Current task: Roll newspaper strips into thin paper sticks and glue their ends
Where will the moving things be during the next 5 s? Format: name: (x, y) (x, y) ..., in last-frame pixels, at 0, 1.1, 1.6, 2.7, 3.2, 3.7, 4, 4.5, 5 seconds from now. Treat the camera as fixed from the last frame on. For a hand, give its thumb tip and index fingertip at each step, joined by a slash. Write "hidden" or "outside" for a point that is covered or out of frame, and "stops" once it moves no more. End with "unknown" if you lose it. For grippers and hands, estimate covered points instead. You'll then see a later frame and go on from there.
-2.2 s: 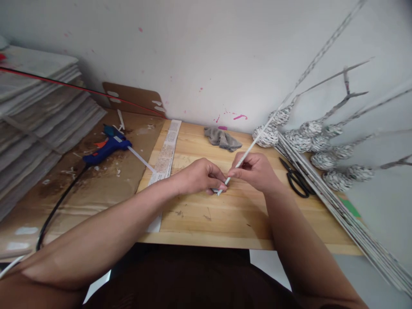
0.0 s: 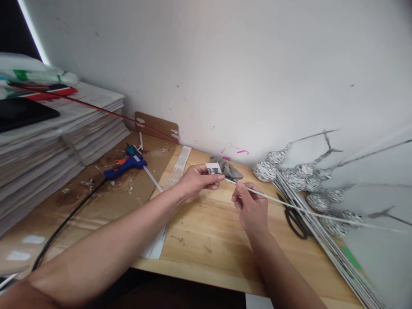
thin rolled newspaper stick: (286, 204) (228, 185) (233, 189) (193, 212) (189, 215) (212, 251) (183, 216) (170, 222) (185, 266)
left hand: (226, 178)/(222, 176) (213, 164)/(210, 166) (214, 164)/(209, 167) (178, 192)/(175, 190) (172, 195)/(171, 184) (170, 200)/(172, 194) (165, 197)/(166, 193) (155, 198)/(157, 193) (146, 203)/(148, 196)
right hand: (239, 184)/(239, 191) (222, 185)/(223, 184) (222, 186)/(222, 188) (193, 218)/(195, 226) (191, 221)/(190, 224) (189, 221)/(181, 236) (184, 220)/(185, 232) (171, 223)/(171, 236) (161, 225)/(156, 239)

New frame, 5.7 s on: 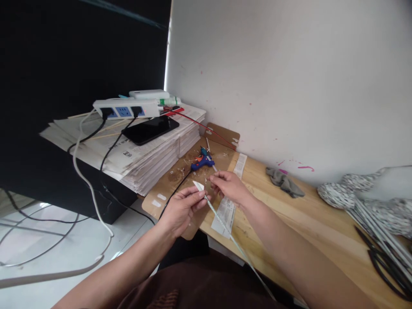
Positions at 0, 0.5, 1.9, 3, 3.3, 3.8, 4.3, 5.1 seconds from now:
thin rolled newspaper stick: (237, 245) (219, 234) (229, 231) (229, 228) (228, 228) (227, 229) (220, 234) (229, 238)
blue hot glue gun: (204, 160) (203, 157) (244, 190) (246, 193) (246, 193) (245, 190) (209, 164) (203, 167)
left hand: (204, 193)/(203, 190) (190, 190)/(190, 185) (206, 178)/(204, 174) (209, 181)/(208, 174) (208, 181)/(207, 175) (203, 181)/(201, 177) (192, 188)/(187, 185) (203, 190)/(199, 187)
right hand: (208, 176)/(209, 181) (194, 158)/(196, 163) (233, 206)/(231, 201) (237, 209)/(234, 204) (237, 209)/(235, 207) (235, 201)/(234, 200) (211, 158)/(203, 169) (211, 172)/(202, 181)

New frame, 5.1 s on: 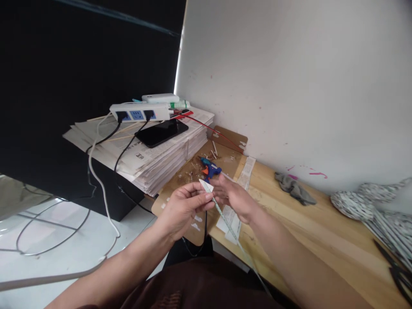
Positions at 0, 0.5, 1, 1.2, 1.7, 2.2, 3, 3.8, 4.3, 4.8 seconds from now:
thin rolled newspaper stick: (239, 245) (245, 215) (257, 224) (257, 224) (240, 223) (271, 257) (256, 212) (259, 215) (262, 218) (373, 302)
left hand: (213, 195)/(209, 192) (241, 206)/(233, 201) (256, 216)/(247, 209) (256, 216)/(246, 209) (235, 216)/(229, 206) (180, 223)/(180, 219) (167, 216)/(172, 212) (172, 216)/(171, 215) (172, 216)/(171, 214) (160, 219)/(154, 232)
right hand: (220, 176)/(211, 184) (246, 223)/(245, 224) (264, 231)/(263, 244) (261, 232)/(259, 230) (246, 230)/(242, 233) (208, 232)/(204, 233) (193, 216)/(183, 215) (195, 222)/(181, 216) (195, 222)/(182, 219) (266, 228)/(255, 221)

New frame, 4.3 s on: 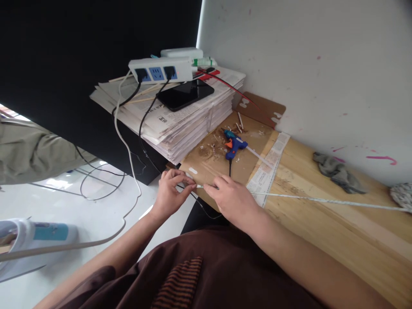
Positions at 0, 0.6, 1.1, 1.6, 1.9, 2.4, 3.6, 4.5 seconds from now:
thin rolled newspaper stick: (297, 198) outside outside hidden hidden hidden hidden hidden
newspaper strip with green print: hidden hidden hidden hidden hidden hidden (323, 219) (279, 227)
left hand: (194, 184)/(193, 183) (182, 186)/(177, 197) unknown
right hand: (218, 193)/(204, 188) (303, 210)/(287, 201) outside outside (385, 215)/(372, 211) (295, 215)/(285, 200) (338, 186)/(327, 186) (320, 189)/(316, 194)

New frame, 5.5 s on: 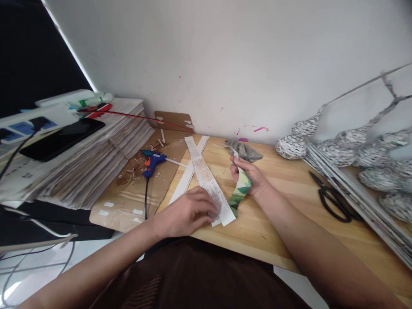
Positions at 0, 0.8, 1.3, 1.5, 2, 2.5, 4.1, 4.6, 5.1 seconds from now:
newspaper strip with green print: (228, 218) (230, 216) (219, 213) (220, 216) (224, 215) (223, 221) (158, 215) (156, 221) (169, 179)
white printed newspaper strip: (200, 179) (203, 190) (194, 185) stops
left hand: (214, 219)/(222, 217) (200, 187)/(195, 189) (194, 181)/(198, 176) (195, 179)/(198, 175) (210, 188)/(225, 187) (215, 178)/(222, 175) unknown
right hand: (233, 159)/(234, 158) (234, 157)/(235, 158) (233, 158)/(234, 159) (232, 159)/(233, 160) (231, 160)/(232, 161) (231, 160)/(232, 161) (224, 167)/(229, 183) (237, 154)/(238, 175) (241, 152)/(239, 173)

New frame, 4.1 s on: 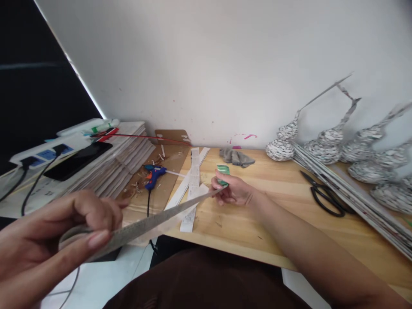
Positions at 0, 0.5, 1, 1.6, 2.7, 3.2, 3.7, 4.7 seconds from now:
newspaper strip with green print: (158, 220) (156, 226) (166, 187) (196, 213) (209, 235) (253, 198) (216, 217) (218, 204)
right hand: (215, 173)/(221, 187) (224, 160)/(229, 179) (227, 158)/(229, 177) (237, 150)/(237, 169) (228, 190)/(227, 187) unknown

